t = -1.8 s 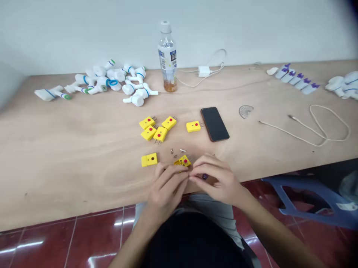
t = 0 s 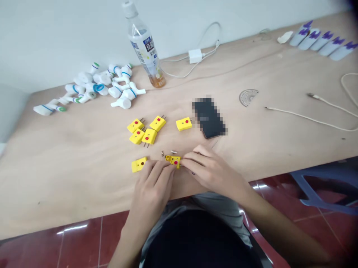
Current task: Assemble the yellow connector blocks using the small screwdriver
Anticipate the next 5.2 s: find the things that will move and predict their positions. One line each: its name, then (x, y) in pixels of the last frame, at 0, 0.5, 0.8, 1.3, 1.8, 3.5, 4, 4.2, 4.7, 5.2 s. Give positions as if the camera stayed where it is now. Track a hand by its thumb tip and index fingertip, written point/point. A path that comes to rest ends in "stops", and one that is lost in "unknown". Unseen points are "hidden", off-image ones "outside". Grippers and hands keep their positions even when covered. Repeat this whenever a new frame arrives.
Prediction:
open yellow connector block: (173, 161) (174, 160) (175, 160) (174, 160) (174, 161) (175, 171) stops
small purple-handled screwdriver: hidden hidden hidden hidden hidden hidden (170, 165) (169, 172) (165, 186) (170, 181)
left hand: (171, 172)/(177, 169) (172, 172)/(179, 168) (173, 171)/(180, 168) (174, 169)/(181, 169) (176, 168)/(178, 166) (179, 171)/(180, 167) (180, 172)/(182, 165) stops
right hand: (189, 167)/(179, 166) (189, 167)/(176, 161) (190, 167)/(177, 163) (189, 167)/(178, 162) (188, 168)/(178, 162) (186, 171)/(175, 180) (171, 162)/(156, 163) (168, 166)/(158, 165) (157, 177)/(157, 176) (172, 165)/(173, 165)

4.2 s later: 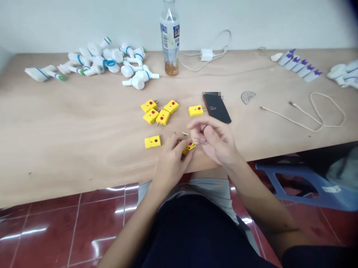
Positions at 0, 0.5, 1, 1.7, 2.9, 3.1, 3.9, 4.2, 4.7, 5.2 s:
small purple-handled screwdriver: (202, 131) (198, 142) (202, 138) (205, 135) (203, 137) (205, 137) (205, 136) (205, 136) (201, 135) hidden
right hand: (206, 123)/(189, 128) (195, 132)/(187, 137) (215, 119)/(203, 129) (216, 117)/(205, 128) (209, 124)/(197, 135) (218, 118)/(207, 131) (215, 119)/(205, 133) (215, 121)/(205, 134) (204, 126)/(193, 134) (198, 132)/(190, 134)

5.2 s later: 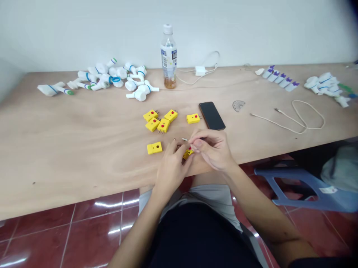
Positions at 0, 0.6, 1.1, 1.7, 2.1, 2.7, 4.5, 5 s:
right hand: (196, 136)/(189, 139) (194, 137)/(187, 144) (206, 141)/(192, 140) (210, 132)/(201, 141) (217, 124)/(209, 136) (214, 127)/(208, 137) (202, 136)/(194, 142) (207, 149)/(199, 154)

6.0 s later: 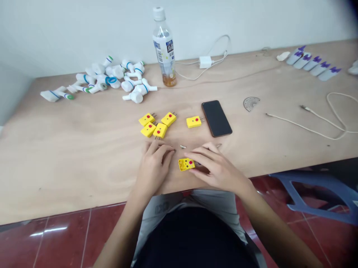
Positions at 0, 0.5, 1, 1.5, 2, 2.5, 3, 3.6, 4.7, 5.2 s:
left hand: (171, 150)/(174, 152) (181, 159)/(185, 161) (184, 160)/(188, 161) (173, 158)/(180, 155) (172, 153)/(177, 151) (174, 151)/(178, 150) (180, 149)/(183, 148) (179, 162)/(185, 163) (186, 168)/(192, 168) (186, 168)/(188, 162)
right hand: (193, 169)/(182, 155) (192, 169)/(183, 154) (193, 169)/(183, 154) (193, 169)/(184, 155) (193, 169)/(183, 153) (193, 168)/(184, 154) (193, 168)/(186, 153) (193, 167)/(185, 153) (194, 168)/(186, 154) (223, 157)/(209, 157)

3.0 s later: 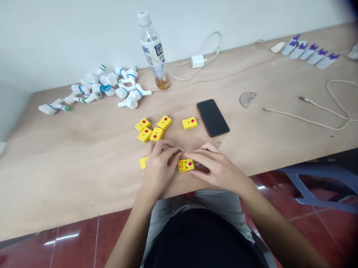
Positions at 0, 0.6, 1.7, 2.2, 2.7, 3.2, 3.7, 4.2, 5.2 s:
open yellow connector block: (186, 165) (187, 165) (187, 164) (186, 165) (185, 165) (185, 165) (181, 168) (181, 170) (183, 167)
small purple-handled screwdriver: hidden (199, 165) (200, 166) hidden hidden hidden hidden hidden (185, 164)
left hand: (177, 152)/(181, 151) (177, 165)/(183, 166) (184, 171)/(191, 170) (185, 171)/(186, 165) (186, 170)/(188, 166) (186, 170)/(188, 166) (186, 170)/(187, 162) (185, 170)/(185, 166) (185, 169)/(185, 163)
right hand: (192, 170)/(183, 156) (192, 170)/(182, 156) (192, 170)/(183, 157) (219, 159)/(204, 159) (215, 149)/(207, 171) (199, 164)/(189, 172) (184, 174)/(174, 176) (179, 172)/(171, 174) (186, 166)/(168, 162)

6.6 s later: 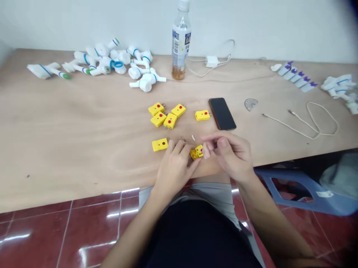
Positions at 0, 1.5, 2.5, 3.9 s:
small purple-handled screwdriver: (213, 145) (211, 151) (212, 149) (218, 134)
right hand: (217, 144)/(203, 144) (210, 153)/(202, 147) (210, 153)/(194, 146) (232, 117)/(230, 136)

